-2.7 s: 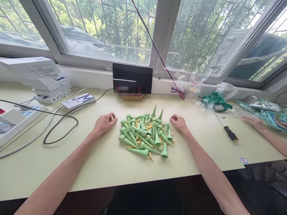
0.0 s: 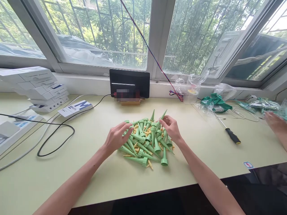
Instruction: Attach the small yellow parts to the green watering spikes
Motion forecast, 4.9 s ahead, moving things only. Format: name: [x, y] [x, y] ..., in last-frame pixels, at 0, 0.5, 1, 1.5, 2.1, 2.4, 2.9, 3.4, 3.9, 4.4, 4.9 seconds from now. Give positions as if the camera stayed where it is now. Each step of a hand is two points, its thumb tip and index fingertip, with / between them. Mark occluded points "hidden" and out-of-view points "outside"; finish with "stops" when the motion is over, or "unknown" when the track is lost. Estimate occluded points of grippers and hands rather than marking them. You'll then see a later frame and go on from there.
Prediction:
green watering spike: [161, 119] [150, 132] [148, 133] [147, 134] [125, 117] [122, 128] [123, 131] [125, 132] [126, 134] stops
left hand: [132, 129]/[133, 128] [146, 146]/[149, 138] [143, 143]/[145, 137] [142, 142]/[144, 134] [119, 110]/[126, 109] [124, 118]/[127, 121] [127, 121]/[130, 125] [129, 122]/[132, 126] [130, 122]/[133, 127] [131, 123]/[133, 129] [130, 123]/[133, 129]
right hand: [160, 120]/[160, 120] [150, 130]/[152, 128] [151, 130]/[152, 132] [151, 131]/[153, 134] [156, 125]/[156, 132] [156, 125]/[157, 130] [153, 130]/[151, 128] [154, 129]/[152, 128] [156, 127]/[154, 126] [151, 133]/[150, 133] [151, 131]/[152, 134]

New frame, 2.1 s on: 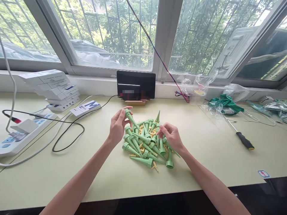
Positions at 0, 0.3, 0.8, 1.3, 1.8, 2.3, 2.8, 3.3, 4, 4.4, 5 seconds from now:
green watering spike: [130, 118] [128, 128] [129, 131] [130, 132] [132, 134] [133, 135] [133, 135] [137, 134] [140, 136] [142, 137] [142, 138]
small yellow valve: hidden hidden hidden hidden hidden [154, 133] [154, 132] [149, 127] [150, 130] [149, 132] [148, 133]
left hand: [125, 111]/[132, 109] [130, 118]/[133, 122] [133, 121]/[136, 125] [135, 122]/[137, 127] [135, 123]/[138, 127] [136, 123]/[139, 129] [136, 123]/[139, 130] [136, 125]/[140, 124] [140, 127]/[144, 124] [143, 130]/[147, 127] [144, 130]/[146, 127]
right hand: [161, 126]/[161, 133] [161, 126]/[162, 131] [158, 131]/[156, 128] [159, 130]/[157, 128] [161, 128]/[159, 126] [156, 134]/[154, 133] [156, 132]/[156, 134] [153, 128]/[152, 129] [154, 132]/[153, 134] [153, 135]/[151, 135] [151, 136]/[148, 137]

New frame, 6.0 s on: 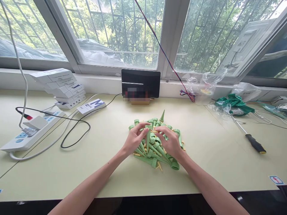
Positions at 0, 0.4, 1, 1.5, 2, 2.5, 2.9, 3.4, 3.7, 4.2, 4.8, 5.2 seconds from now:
left hand: [149, 129]/[151, 125] [150, 130]/[152, 127] [150, 130]/[152, 128] [149, 129]/[149, 127] [150, 129]/[149, 130] [151, 132]/[150, 130] [150, 131]/[150, 129] [151, 131]/[150, 129] stops
right hand: [157, 134]/[154, 132] [157, 134]/[154, 134] [155, 135]/[153, 134] [155, 136]/[155, 131] [155, 136]/[153, 133] [155, 135]/[154, 135] [154, 137]/[152, 134] [157, 133]/[154, 134] [157, 133]/[156, 138] [156, 135]/[155, 136] [157, 135]/[156, 138] [157, 134]/[156, 139]

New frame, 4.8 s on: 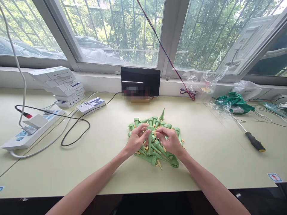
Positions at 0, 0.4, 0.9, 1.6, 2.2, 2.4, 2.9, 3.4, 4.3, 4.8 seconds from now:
green watering spike: [150, 137] [150, 138] [150, 139] [150, 140] [151, 140] [151, 139] [151, 139] [147, 137] [143, 135] [144, 136]
small yellow valve: [155, 133] [155, 133] [155, 133] [155, 133] [155, 133] [155, 133] [155, 133] [154, 133] [148, 130] [150, 132]
left hand: [151, 131]/[151, 129] [152, 132]/[151, 129] [152, 132]/[150, 130] [152, 133]/[151, 130] [153, 133]/[152, 131] [152, 132]/[151, 129] [152, 133]/[151, 130] [153, 132]/[151, 127] [148, 128]/[145, 125] [149, 129]/[147, 127]
right hand: [156, 133]/[155, 136] [156, 133]/[156, 137] [156, 132]/[158, 139] [156, 133]/[159, 141] [156, 134]/[159, 141] [155, 134]/[157, 140] [156, 134]/[158, 141] [154, 134]/[156, 140] [154, 125]/[154, 126] [154, 125]/[154, 128]

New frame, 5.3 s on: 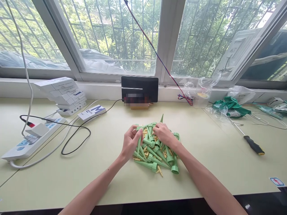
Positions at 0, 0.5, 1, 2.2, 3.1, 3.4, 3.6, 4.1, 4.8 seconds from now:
green watering spike: [139, 139] [120, 143] [122, 150] [118, 152] [138, 207] [152, 199] [149, 195] [136, 182] [132, 176]
small yellow valve: [137, 138] [124, 139] [126, 146] [123, 148] [147, 199] [158, 191] [154, 187] [142, 176] [137, 169]
small yellow valve: hidden hidden hidden hidden [172, 168] [171, 177] [168, 173] [164, 163] [155, 162]
pile of green spikes and yellow valves: [155, 147] [155, 147] [155, 147] [155, 147] [155, 147] [155, 147] [156, 145] [153, 140] [151, 139]
left hand: [143, 129]/[141, 132] [123, 135]/[120, 138] [125, 141]/[122, 144] [123, 143]/[122, 146] [151, 184]/[159, 184] [156, 181]/[170, 174] [153, 177]/[166, 167] [143, 166]/[152, 158] [140, 161]/[146, 158]
right hand: [154, 132]/[155, 134] [155, 131]/[155, 134] [155, 133]/[155, 136] [155, 130]/[156, 133] [174, 165]/[171, 166] [174, 175]/[171, 174] [171, 172]/[167, 172] [167, 164]/[164, 164] [158, 165]/[154, 165]

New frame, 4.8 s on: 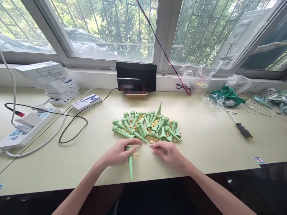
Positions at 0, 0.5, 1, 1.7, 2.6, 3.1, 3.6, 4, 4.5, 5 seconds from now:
green watering spike: [130, 161] [139, 155] [138, 152] [141, 144] [151, 150] [150, 147] stops
small yellow valve: [135, 155] [147, 149] [144, 148] [147, 141] [156, 145] [155, 143] stops
small yellow valve: [152, 148] [152, 142] [152, 137] [161, 139] [165, 138] [163, 138] hidden hidden hidden hidden
left hand: [138, 147]/[143, 145] [151, 144]/[150, 144] [149, 142]/[147, 144] [148, 134]/[153, 136] [156, 141]/[158, 141] [155, 138]/[157, 138] [154, 138]/[157, 138] [154, 138]/[157, 138] [155, 139]/[156, 138] [156, 140]/[157, 138]
right hand: [155, 150]/[152, 150] [153, 142]/[150, 144] [156, 138]/[152, 138] [163, 140]/[160, 140] [168, 136]/[166, 139] [165, 137]/[164, 140] [160, 142]/[159, 141] [159, 143]/[157, 141] stops

